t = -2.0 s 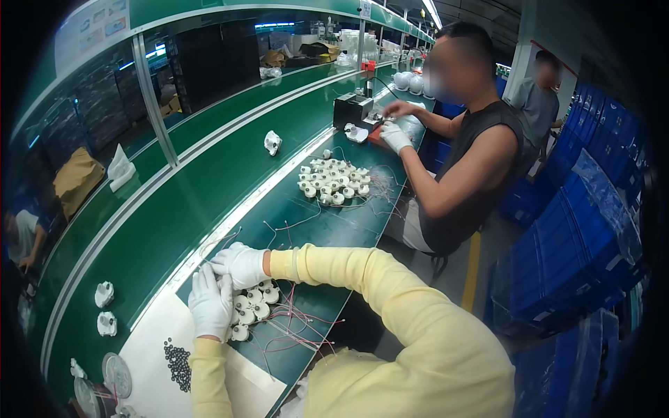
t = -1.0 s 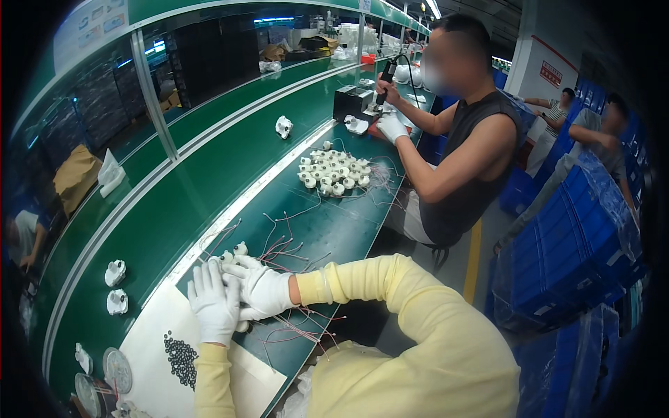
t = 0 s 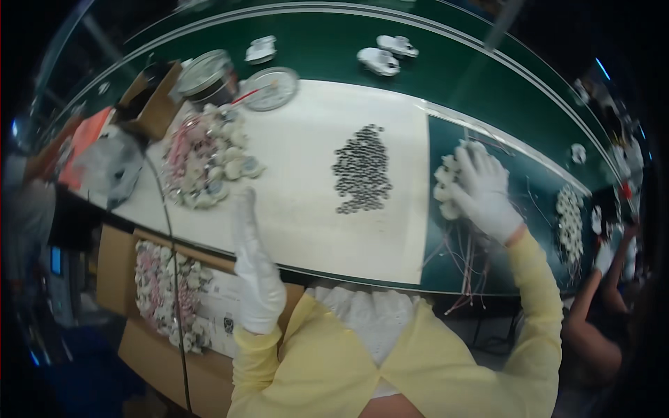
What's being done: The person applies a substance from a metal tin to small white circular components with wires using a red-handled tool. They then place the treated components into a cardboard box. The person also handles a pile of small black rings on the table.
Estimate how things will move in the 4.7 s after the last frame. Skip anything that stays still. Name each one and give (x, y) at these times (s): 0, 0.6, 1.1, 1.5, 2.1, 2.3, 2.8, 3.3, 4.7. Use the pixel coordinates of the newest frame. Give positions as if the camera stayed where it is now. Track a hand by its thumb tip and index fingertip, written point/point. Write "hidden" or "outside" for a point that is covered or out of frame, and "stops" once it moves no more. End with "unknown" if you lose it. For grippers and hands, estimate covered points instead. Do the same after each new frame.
red-handled brush: (248, 95) (259, 96) (309, 42) (302, 72) (307, 80) (306, 78) (306, 73) (308, 71) (313, 77)
left hand: (266, 251)/(244, 192) (295, 235)/(279, 207) (295, 238)/(283, 215) (297, 240)/(281, 213) (290, 235)/(280, 213) (290, 235)/(280, 214) (290, 236)/(280, 214) (290, 235)/(281, 214) (296, 241)/(284, 216)
right hand: (453, 187)/(461, 147) (260, 92)/(265, 91) (288, 55)/(288, 54) (295, 58)/(294, 67) (308, 60)/(303, 74) (305, 60)/(301, 73) (288, 55)/(293, 73) (290, 54)/(295, 69) (303, 63)/(299, 74)

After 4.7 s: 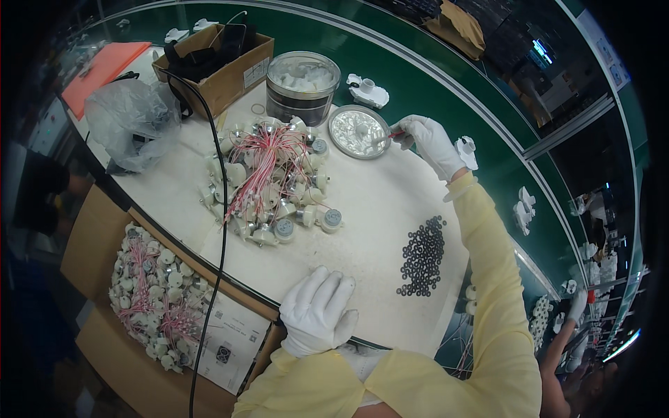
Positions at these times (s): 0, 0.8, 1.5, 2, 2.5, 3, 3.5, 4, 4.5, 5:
red-handled brush: (396, 134) (459, 173) (512, 273) (502, 269) (500, 269) (499, 271) (504, 272) (491, 278) (496, 281) (487, 292)
left hand: (353, 308)/(347, 280) (348, 308)/(344, 282) (374, 323)/(379, 297) (366, 318)/(376, 293) (367, 318)/(371, 292) stops
right hand: (405, 122)/(393, 129) (488, 159)/(473, 168) (530, 276)/(520, 273) (517, 273)/(509, 271) (516, 272)/(508, 271) (515, 274)/(507, 272) (519, 276)/(510, 272) (507, 281)/(498, 278) (511, 286)/(503, 282) (502, 295)/(492, 293)

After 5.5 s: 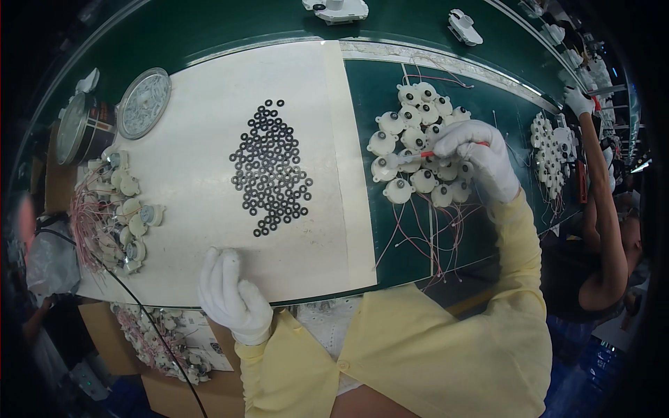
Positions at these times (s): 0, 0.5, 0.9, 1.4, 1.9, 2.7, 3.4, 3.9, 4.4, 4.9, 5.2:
red-handled brush: (433, 154) (456, 170) (449, 177) (446, 176) (446, 176) (460, 158) (451, 151) (462, 142) (461, 144) (454, 114) (445, 110)
right hand: (460, 149)/(442, 151) (492, 135)/(462, 155) (474, 146)/(449, 166) (465, 149)/(443, 163) (466, 150)/(446, 165) (489, 135)/(465, 149) (476, 128)/(455, 139) (492, 122)/(467, 129) (485, 123)/(464, 132) (477, 91)/(455, 104) (462, 84)/(442, 104)

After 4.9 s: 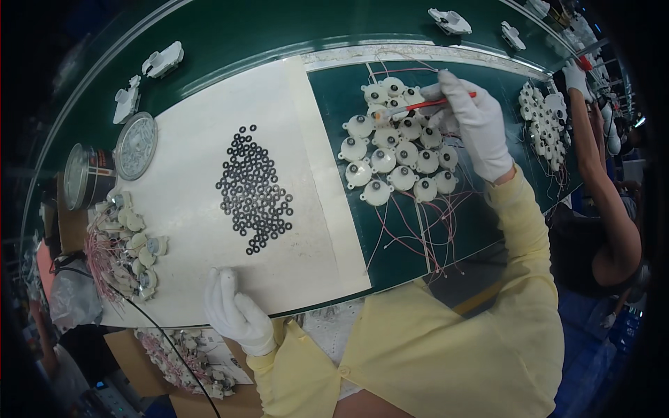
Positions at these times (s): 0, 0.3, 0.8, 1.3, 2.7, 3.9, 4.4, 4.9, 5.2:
red-handled brush: (423, 104) (414, 102) (426, 93) (416, 87) (431, 97) (437, 83) (446, 86) (452, 89) (452, 94)
right hand: (441, 75)/(424, 94) (425, 71)/(411, 96) (441, 63)/(424, 85) (427, 56)/(415, 80) (447, 69)/(431, 89) (455, 59)/(439, 77) (464, 62)/(446, 79) (470, 65)/(452, 81) (471, 71)/(453, 86)

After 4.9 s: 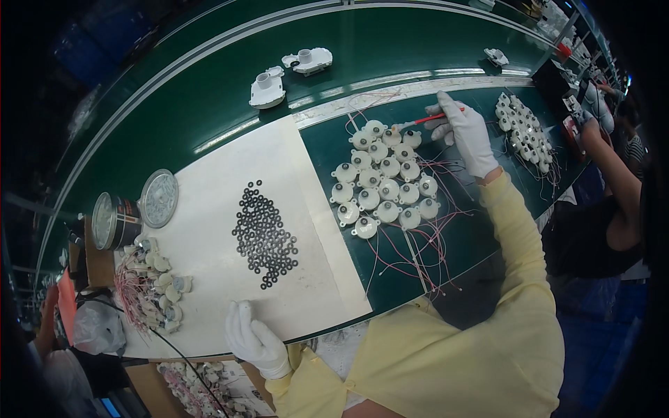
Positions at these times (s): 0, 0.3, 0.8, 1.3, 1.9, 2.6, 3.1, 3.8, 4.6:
red-handled brush: (428, 119) (429, 124) (442, 125) (448, 127) (438, 152) (436, 154) (438, 158) (429, 162) (436, 165)
right hand: (439, 93)/(428, 111) (441, 98)/(430, 116) (454, 101)/(441, 117) (464, 105)/(452, 119) (453, 145)/(438, 147) (454, 150)/(439, 150) (457, 154)/(441, 154) (449, 154)/(432, 156) (459, 159)/(442, 159)

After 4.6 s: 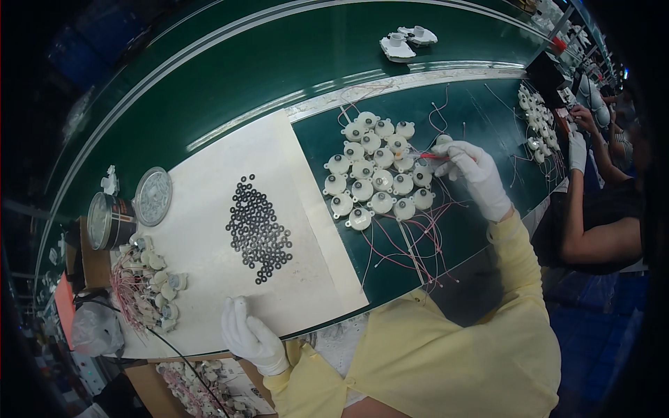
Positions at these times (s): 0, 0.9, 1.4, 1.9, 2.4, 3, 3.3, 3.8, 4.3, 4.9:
red-handled brush: (429, 156) (416, 179) (421, 183) (445, 173) (442, 174) (433, 182) (439, 183) (440, 185) (448, 179) (455, 182)
right hand: (452, 149)/(435, 150) (439, 172)/(420, 173) (443, 177)/(425, 177) (476, 147)/(450, 162) (460, 156)/(441, 164) (453, 186)/(438, 183) (462, 186)/(446, 184) (461, 189)/(446, 187) (471, 179)/(456, 178) (481, 182)/(465, 181)

